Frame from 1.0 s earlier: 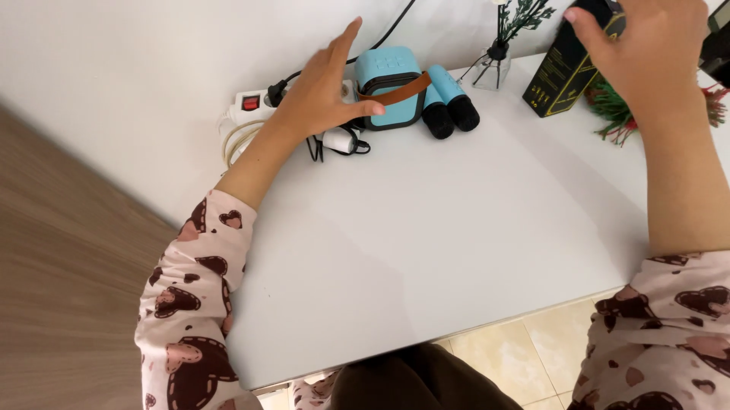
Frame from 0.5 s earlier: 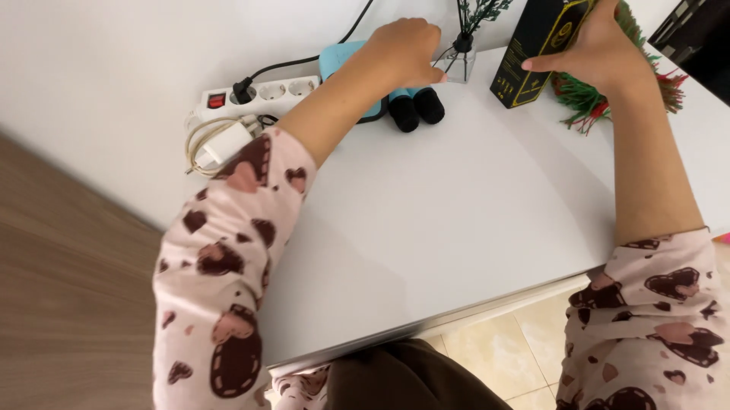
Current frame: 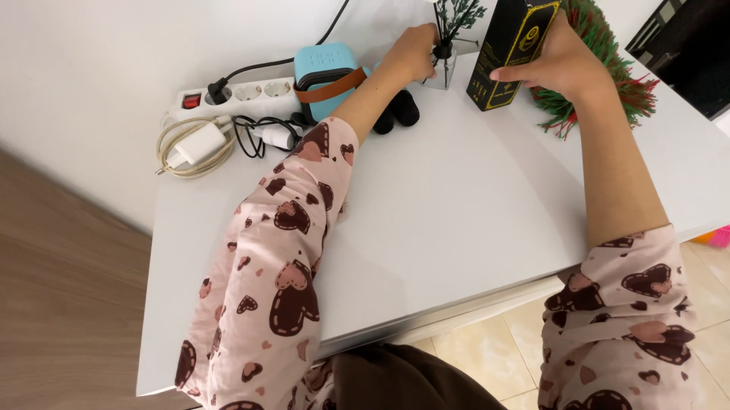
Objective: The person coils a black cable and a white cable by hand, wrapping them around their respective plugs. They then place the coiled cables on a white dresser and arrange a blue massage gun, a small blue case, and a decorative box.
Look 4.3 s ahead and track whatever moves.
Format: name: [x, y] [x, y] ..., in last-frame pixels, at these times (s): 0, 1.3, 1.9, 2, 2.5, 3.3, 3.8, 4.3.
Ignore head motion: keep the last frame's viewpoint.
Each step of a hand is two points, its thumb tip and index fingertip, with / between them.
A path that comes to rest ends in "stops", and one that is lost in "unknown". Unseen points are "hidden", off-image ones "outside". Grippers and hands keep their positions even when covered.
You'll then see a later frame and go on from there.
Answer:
black and gold box: [512, 50] [483, 32] [458, 37] stops
green and red duster with blue handle: [595, 71] [595, 71] [595, 71] [595, 71] [524, 72] [473, 83] [454, 74] [481, 68]
black wire vase with white flowers: [443, 50] [430, 48] [414, 46] stops
left hand: [434, 74]/[437, 42] [429, 85]/[411, 53] [398, 147]/[387, 107] [388, 185]/[386, 139] [381, 192]/[364, 153] [399, 182]/[392, 166] [476, 206]/[476, 167] [474, 222]/[478, 172]
right hand: [496, 78]/[531, 9] [467, 57]/[499, 21] [548, 44]/[575, 23] [555, 108]/[573, 73] [472, 92]/[489, 65] [476, 107]/[459, 78] [453, 106]/[431, 81] [474, 136]/[455, 111]

